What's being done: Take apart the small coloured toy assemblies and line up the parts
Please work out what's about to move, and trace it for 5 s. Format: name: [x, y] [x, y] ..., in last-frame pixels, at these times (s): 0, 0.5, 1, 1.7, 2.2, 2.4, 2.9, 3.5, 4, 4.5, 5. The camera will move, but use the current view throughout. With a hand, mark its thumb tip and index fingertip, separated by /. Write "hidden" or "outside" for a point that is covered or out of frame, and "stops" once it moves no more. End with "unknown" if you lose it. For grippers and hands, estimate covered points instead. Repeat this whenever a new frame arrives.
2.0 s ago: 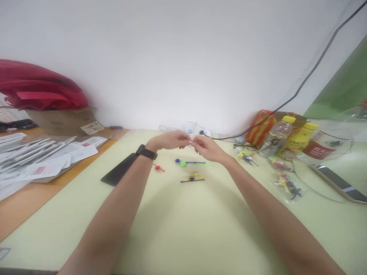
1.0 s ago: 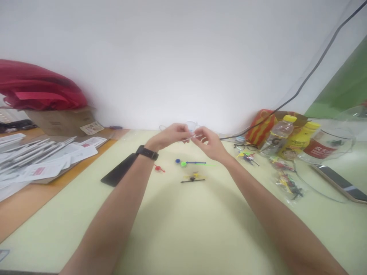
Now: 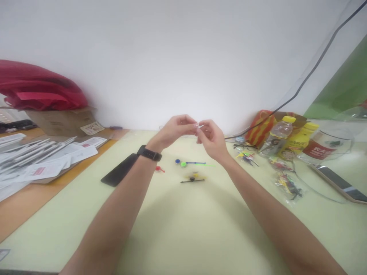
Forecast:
white plastic disc: [198, 129] [199, 129] [197, 131] [193, 148] [190, 159] [181, 165] hidden hidden hidden [177, 166] [177, 166]
yellow plastic disc: [196, 174] [196, 174] [196, 174] [196, 174] [196, 174] [196, 174] [197, 170] [199, 165] [194, 171] [196, 176] [189, 175]
yellow plastic stick: [191, 175] [191, 175] [191, 175] [191, 175] hidden hidden hidden hidden [194, 168] [197, 177] hidden
left hand: [200, 127]/[198, 128] [202, 130]/[199, 130] [200, 136]/[197, 134] [190, 155]/[187, 153] [194, 158]/[189, 158] [186, 169]/[183, 168] [184, 171]/[188, 166] [188, 169]/[191, 159] [195, 176]/[193, 159] [194, 183]/[197, 182] [187, 177]/[187, 177]
right hand: [197, 129]/[199, 127] [199, 131]/[203, 130] [198, 138]/[200, 136] [201, 153]/[198, 152] [207, 164]/[202, 158] [210, 170]/[203, 166] [199, 178]/[193, 177] [203, 166]/[201, 166] [194, 170]/[194, 173] [198, 178]/[195, 178] [201, 175]/[196, 169]

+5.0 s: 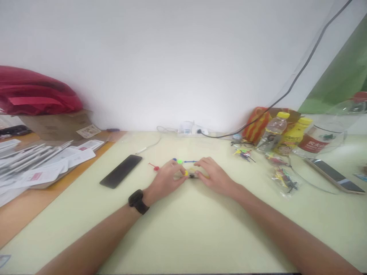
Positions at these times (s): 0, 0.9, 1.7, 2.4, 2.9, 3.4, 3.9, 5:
yellow plastic disc: [186, 173] hidden hidden hidden hidden hidden [180, 168] [180, 168]
black plastic disc: [192, 176] [191, 171] [190, 174] [191, 179] [191, 180] [188, 182] [187, 181] [181, 171]
black plastic stick: [193, 176] [193, 172] [192, 175] [193, 180] [193, 175] [197, 174] [200, 171] [210, 175]
red plastic disc: [156, 168] [156, 168] [156, 168] [156, 168] [156, 168] [156, 168] [155, 168] [164, 170]
red plastic stick: [155, 167] [155, 167] [155, 167] [155, 167] [155, 167] [155, 167] [156, 167] [165, 170]
left hand: [185, 176]/[185, 176] [194, 175]/[193, 170] [189, 178]/[194, 175] [189, 184]/[196, 178] [190, 186]/[192, 184] [185, 185]/[187, 187] [159, 169]/[162, 167] [173, 169]/[177, 165]
right hand: [198, 173]/[193, 168] [193, 168]/[193, 169] [191, 172]/[190, 174] [194, 180]/[192, 176] [193, 180]/[193, 179] [200, 177]/[194, 169] [203, 168]/[202, 166] [188, 190]/[181, 179]

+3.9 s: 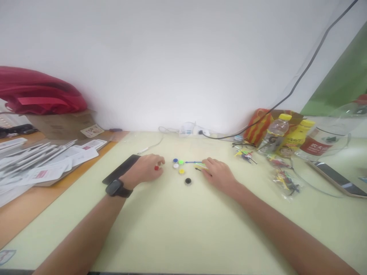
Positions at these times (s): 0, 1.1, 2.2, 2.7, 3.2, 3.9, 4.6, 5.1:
black plastic disc: [188, 181] [182, 170] hidden hidden hidden hidden [181, 171] [181, 171]
red plastic disc: [157, 167] [166, 169] [181, 177] [186, 172] [190, 180] [184, 181] [179, 183] hidden
red plastic stick: [158, 167] [167, 170] [183, 176] [187, 172] [192, 169] [194, 170] [195, 176] [195, 176]
left hand: [160, 168]/[163, 166] [174, 169]/[178, 164] [187, 180]/[177, 178] [184, 166]/[185, 176] [194, 172]/[190, 177] [196, 178]/[193, 181] [182, 184]/[175, 184] [184, 171]/[184, 162]
right hand: [204, 169]/[203, 167] [189, 190]/[183, 179] [188, 182]/[194, 185] [187, 184]/[186, 179] [190, 177]/[191, 176] [197, 177]/[193, 174] [203, 169]/[198, 163] [205, 171]/[200, 168]

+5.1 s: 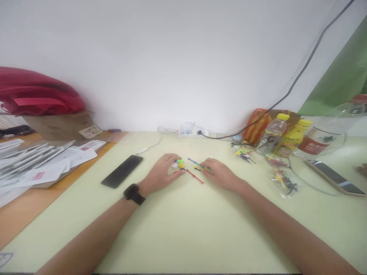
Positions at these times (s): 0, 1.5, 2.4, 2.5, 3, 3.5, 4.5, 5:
white plastic stick: hidden hidden hidden hidden hidden hidden [183, 184] [193, 178]
black plastic stick: [198, 170] [198, 170] [204, 186] [205, 187] hidden hidden [215, 177] [210, 181]
blue plastic stick: [196, 163] [195, 161] [196, 169] [195, 169] hidden hidden hidden [199, 172]
green plastic stick: [196, 166] [196, 165] [194, 169] [194, 170] [200, 174] [206, 178] [206, 178] hidden
left hand: [183, 171]/[183, 162] [197, 193]/[201, 188] [197, 195]/[204, 188] [197, 194]/[199, 194] [196, 192]/[196, 197] [196, 192]/[196, 195] [196, 182]/[198, 185] [197, 181]/[194, 182]
right hand: [204, 171]/[199, 168] [202, 169]/[198, 160] [199, 176]/[195, 172] [198, 177]/[195, 180] [206, 177]/[198, 176] [211, 163]/[206, 161] [211, 151]/[220, 162] [201, 181]/[198, 180]

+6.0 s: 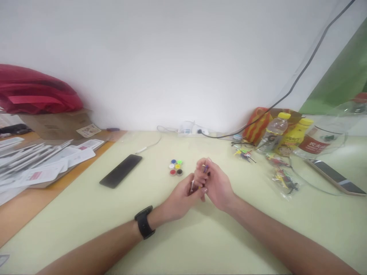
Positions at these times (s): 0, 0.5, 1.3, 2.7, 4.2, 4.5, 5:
white plastic stick: [192, 186] [190, 186] [183, 179] hidden hidden [179, 177] [175, 174]
yellow plastic stick: [202, 179] [200, 170] [200, 168] [192, 183] [187, 187] [183, 180] hidden
black plastic stick: [204, 184] [195, 177] [186, 166] [188, 186] [188, 188] [185, 183] hidden
red plastic stick: hidden [199, 176] [199, 177] hidden [196, 178] [197, 159] [186, 191]
blue plastic stick: [205, 169] [196, 166] [189, 163] [198, 178] [190, 185] [186, 179] [184, 178]
left hand: [208, 189]/[202, 188] [199, 181]/[200, 196] [194, 172]/[191, 193] [200, 181]/[191, 192] [204, 185]/[188, 196] [201, 180]/[191, 185] [185, 165]/[184, 183]
right hand: [206, 158]/[202, 170] [204, 162]/[198, 161] [207, 159]/[210, 161] [193, 173]/[190, 174] [207, 178]/[209, 183] [206, 164]/[208, 169] [205, 172]/[206, 174]

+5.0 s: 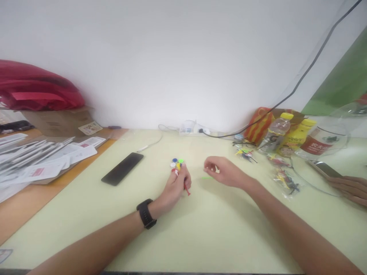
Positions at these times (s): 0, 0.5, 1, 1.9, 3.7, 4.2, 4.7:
white plastic stick: [177, 173] [179, 180] hidden hidden hidden [198, 176] hidden
red plastic stick: [187, 189] [182, 180] hidden hidden hidden [201, 173] hidden
blue plastic stick: [185, 177] [184, 176] [190, 167] [197, 179] hidden [204, 173] [196, 174]
green plastic stick: [205, 179] [208, 178] [182, 171] [190, 177] hidden [200, 179] hidden
left hand: [187, 164]/[185, 181] [199, 177]/[183, 187] [194, 169]/[190, 180] [191, 198]/[192, 185] [183, 172]/[185, 159] [186, 172]/[187, 160] [191, 181]/[195, 179]
right hand: [206, 171]/[207, 173] [217, 177]/[215, 180] [192, 178]/[194, 181] [192, 180]/[186, 186] unknown

